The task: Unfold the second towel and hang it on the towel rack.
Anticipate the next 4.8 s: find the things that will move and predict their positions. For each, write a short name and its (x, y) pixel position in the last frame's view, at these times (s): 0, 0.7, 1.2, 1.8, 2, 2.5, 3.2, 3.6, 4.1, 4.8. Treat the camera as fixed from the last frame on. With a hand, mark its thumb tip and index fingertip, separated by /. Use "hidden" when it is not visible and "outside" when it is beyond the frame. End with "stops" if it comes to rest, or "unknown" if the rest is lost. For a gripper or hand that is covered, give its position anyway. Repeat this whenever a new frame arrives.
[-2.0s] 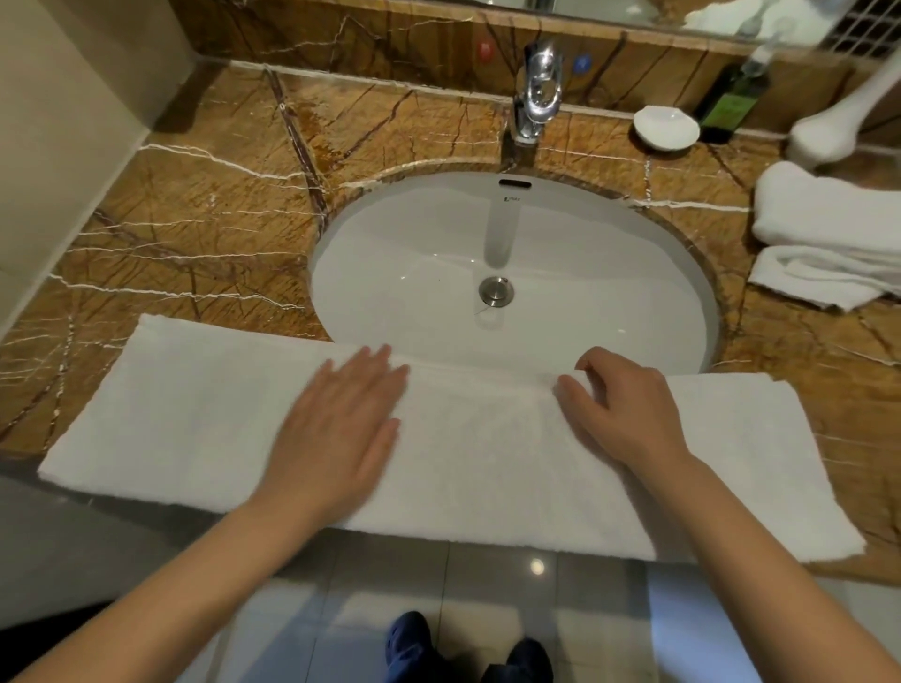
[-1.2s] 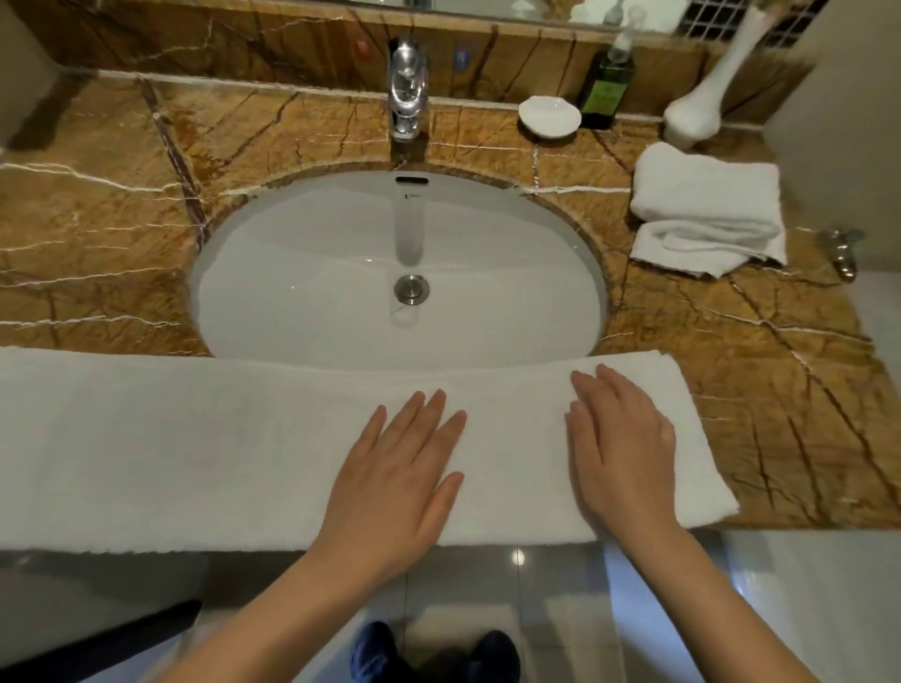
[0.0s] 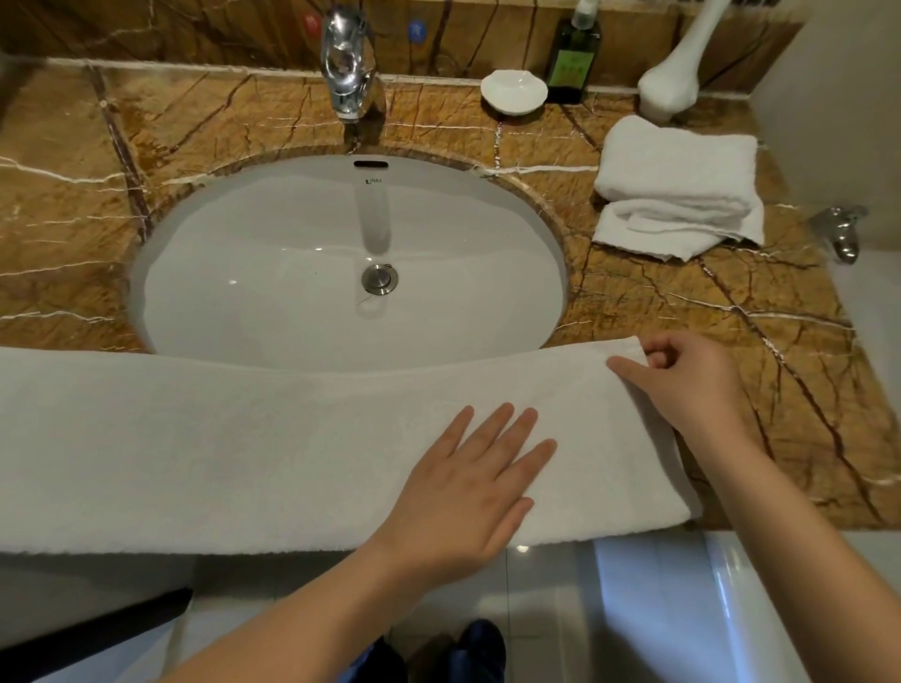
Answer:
white hand towel: (275, 453) (269, 454) (267, 457) (252, 455) (272, 473) (303, 471) (333, 457) (301, 447) hidden hidden
left hand: (521, 493)/(534, 438) (525, 497)/(534, 440) (453, 458)/(447, 397) (353, 427)/(333, 371) (216, 402)/(174, 368) (239, 495)/(148, 531) (211, 499)/(207, 507) (38, 474)/outside unknown
right hand: (609, 356)/(627, 356) (648, 352)/(670, 348) (493, 447)/(503, 387) (443, 392)/(447, 357) (343, 323)/(348, 313) (295, 383)/(313, 375) (263, 379)/(280, 371) (155, 299)/(182, 299) outside unknown

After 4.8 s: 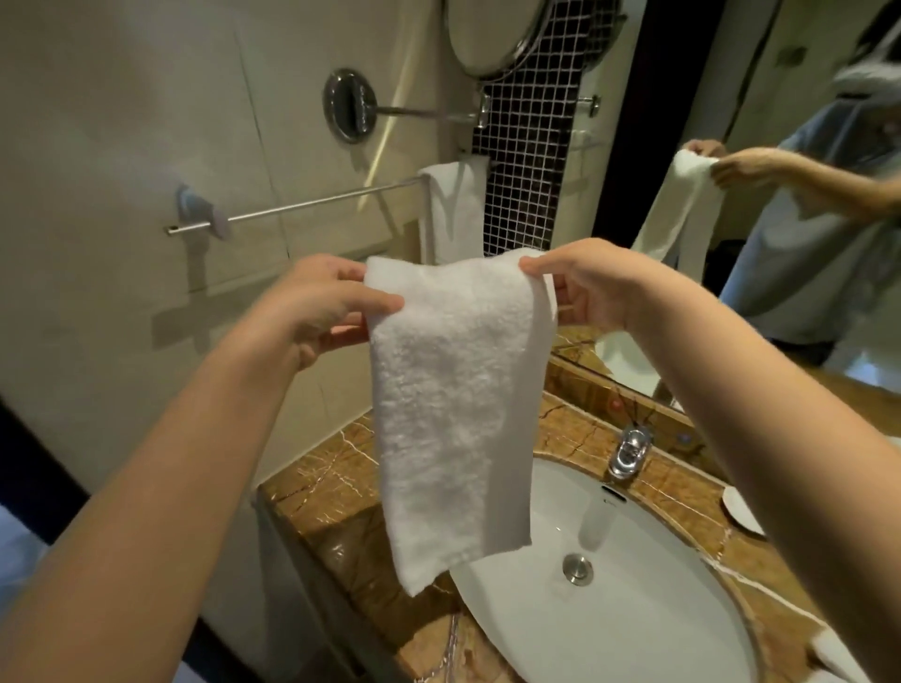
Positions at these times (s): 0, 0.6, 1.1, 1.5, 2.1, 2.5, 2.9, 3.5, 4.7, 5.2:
white hand towel: (458, 401) (452, 269) (384, 169) (354, 182) (317, 199) (295, 208) (300, 244) (306, 255) (319, 267) (314, 271)
left hand: (403, 307)/(403, 289) (398, 163)/(387, 150) outside unknown
right hand: (516, 268)/(511, 277) (504, 160)/(500, 166) (429, 6)/(429, 25) unknown

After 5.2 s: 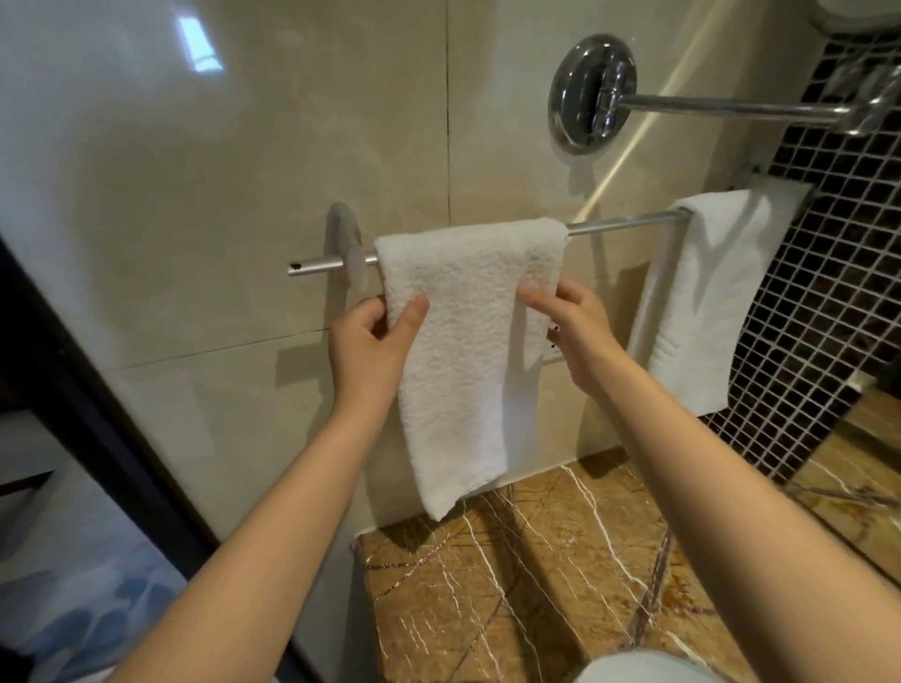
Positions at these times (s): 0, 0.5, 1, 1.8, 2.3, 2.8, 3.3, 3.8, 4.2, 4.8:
left hand: (419, 299)/(403, 333) (420, 304)/(402, 342) (421, 370)/(386, 410) (435, 440)/(418, 459) (448, 468)/(438, 459) (446, 490)/(431, 483) (436, 509)/(430, 503) (455, 520)/(425, 489) (455, 516)/(438, 506) (448, 537)/(444, 512)
right hand: (517, 289)/(515, 279) (526, 309)/(523, 306) (522, 358)/(525, 349) (514, 431)/(522, 412) (503, 471)/(506, 460) (513, 477)/(524, 489) (518, 476)/(528, 453) (522, 489)/(544, 471) (521, 493)/(535, 475) (439, 506)/(437, 497)

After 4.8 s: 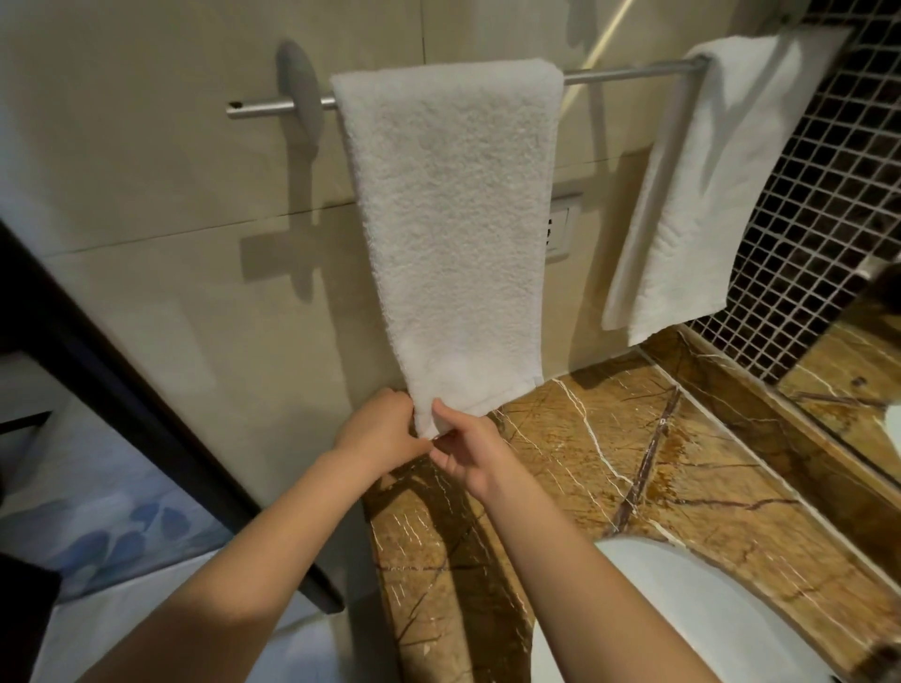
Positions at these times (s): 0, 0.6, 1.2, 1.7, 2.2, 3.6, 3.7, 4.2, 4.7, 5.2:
white hand towel: (453, 239) (457, 238) (490, 219) (520, 212) (538, 213) (616, 167) (618, 163) (622, 186) stops
left hand: (436, 435)/(432, 414) (336, 125)/(342, 73) (393, 100)/(391, 83) (437, 93)/(434, 83) (464, 93)/(467, 80) (534, 95)/(532, 81) (538, 103)/(537, 80) outside outside unknown
right hand: (427, 406)/(425, 400) (432, 402)/(431, 408) (454, 386)/(455, 390) (475, 379)/(477, 386) (492, 383)/(491, 385) (606, 367)/(605, 381) (619, 342)/(622, 354) outside outside unknown

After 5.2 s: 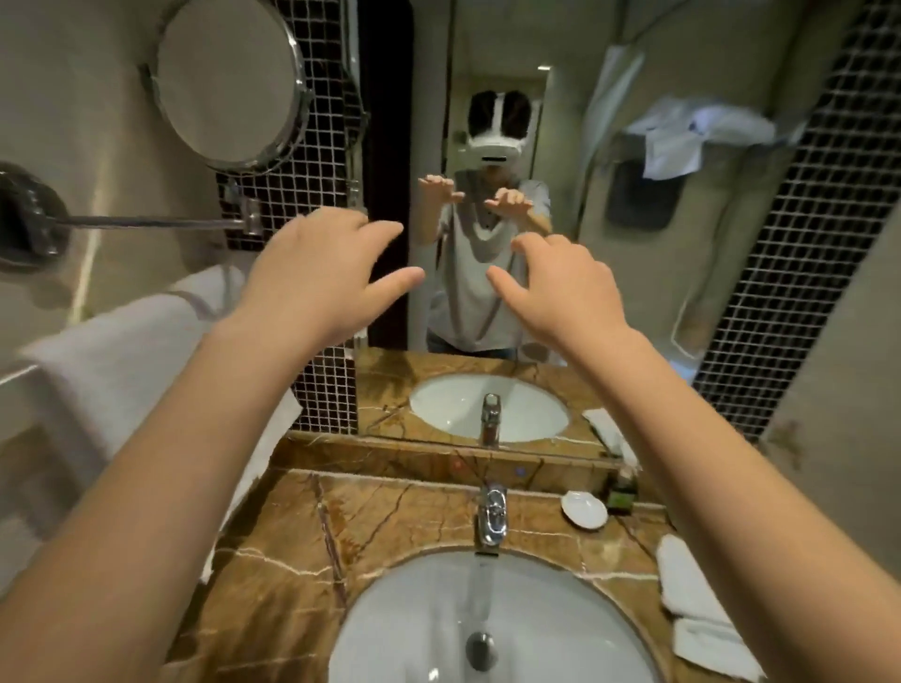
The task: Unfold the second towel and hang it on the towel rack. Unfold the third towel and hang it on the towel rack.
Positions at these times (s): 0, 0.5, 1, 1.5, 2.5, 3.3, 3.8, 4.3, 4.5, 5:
white hand towel: (700, 613) (700, 613) (700, 613) (700, 613) (709, 608) (735, 635) (660, 660) outside outside outside
left hand: (421, 266)/(396, 220) (709, 315)/(674, 265) (887, 421)/(848, 361) (795, 523)/(770, 484) (717, 639)/(715, 584) (744, 628)/(740, 608) outside outside outside outside
right hand: (490, 263)/(515, 244) (764, 309)/(794, 298) outside (836, 536)/(863, 533) (742, 602)/(757, 579) (764, 578)/(766, 565) outside/(692, 626) outside outside outside

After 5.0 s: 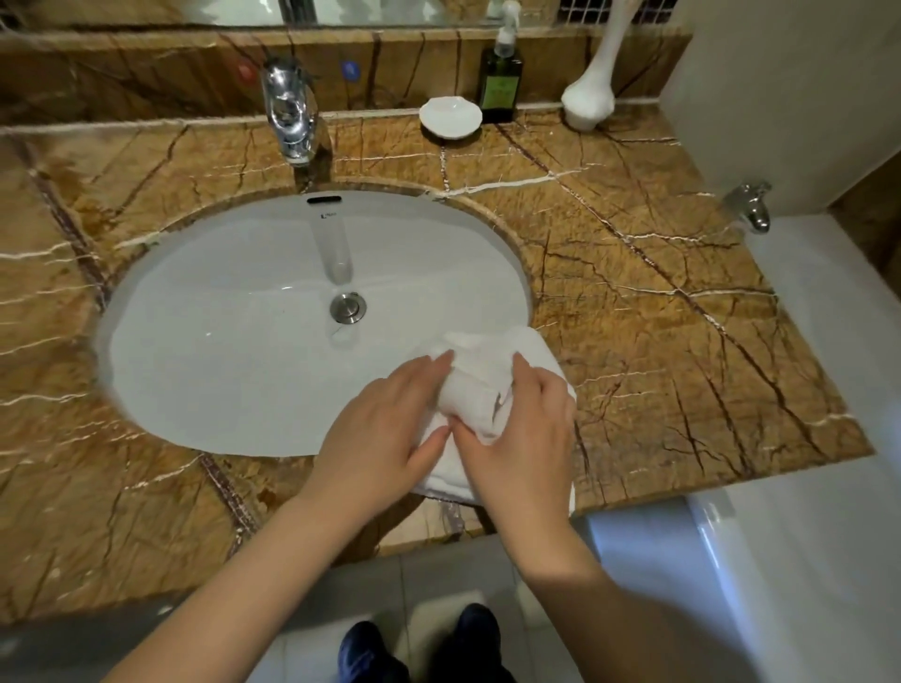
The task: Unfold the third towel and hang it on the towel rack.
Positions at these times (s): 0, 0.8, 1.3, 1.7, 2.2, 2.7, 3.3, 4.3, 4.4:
white hand towel: (486, 394) (481, 416) (489, 414) (480, 432) (433, 416) (342, 447) (354, 467) (467, 428) (469, 429)
left hand: (450, 425)/(452, 355) (455, 436)/(479, 402) (458, 414)/(434, 368) (517, 359)/(483, 369) (417, 386)/(417, 361) (213, 459)/(233, 426) (208, 481)/(199, 486) (415, 481)/(408, 434) (415, 483)/(420, 438)
right hand: (459, 417)/(513, 356) (498, 450)/(501, 444) (494, 438)/(524, 413) (511, 416)/(517, 383) (462, 421)/(474, 377) (434, 466)/(426, 434) (156, 594)/(238, 447) (598, 415)/(607, 385) (593, 417)/(623, 383)

